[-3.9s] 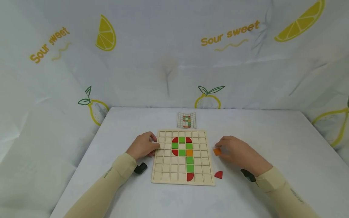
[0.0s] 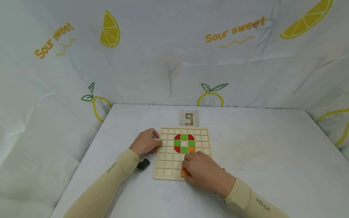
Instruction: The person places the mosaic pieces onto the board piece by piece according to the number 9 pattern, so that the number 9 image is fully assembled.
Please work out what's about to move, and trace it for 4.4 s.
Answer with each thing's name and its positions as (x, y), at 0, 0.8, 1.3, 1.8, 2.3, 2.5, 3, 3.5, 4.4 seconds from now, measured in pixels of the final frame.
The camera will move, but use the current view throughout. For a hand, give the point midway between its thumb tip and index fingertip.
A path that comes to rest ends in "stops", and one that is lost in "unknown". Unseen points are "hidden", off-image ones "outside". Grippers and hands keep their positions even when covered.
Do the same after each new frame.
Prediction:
red quarter-circle mosaic tile: (221, 172) (221, 172) (221, 172) (221, 172) (220, 171) (219, 170) (220, 169) (216, 163) (179, 168)
right hand: (192, 174) (191, 174) (209, 171) (227, 177) (228, 177) (225, 177) (226, 175) (221, 169) (186, 170)

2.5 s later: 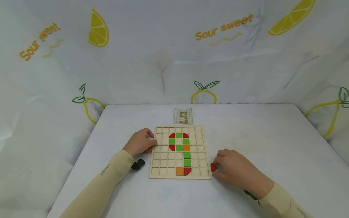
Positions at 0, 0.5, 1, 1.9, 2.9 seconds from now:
red quarter-circle mosaic tile: (214, 167) (214, 166) (210, 160) (174, 167) hidden
right hand: (220, 173) (221, 172) (215, 165) (181, 169) unknown

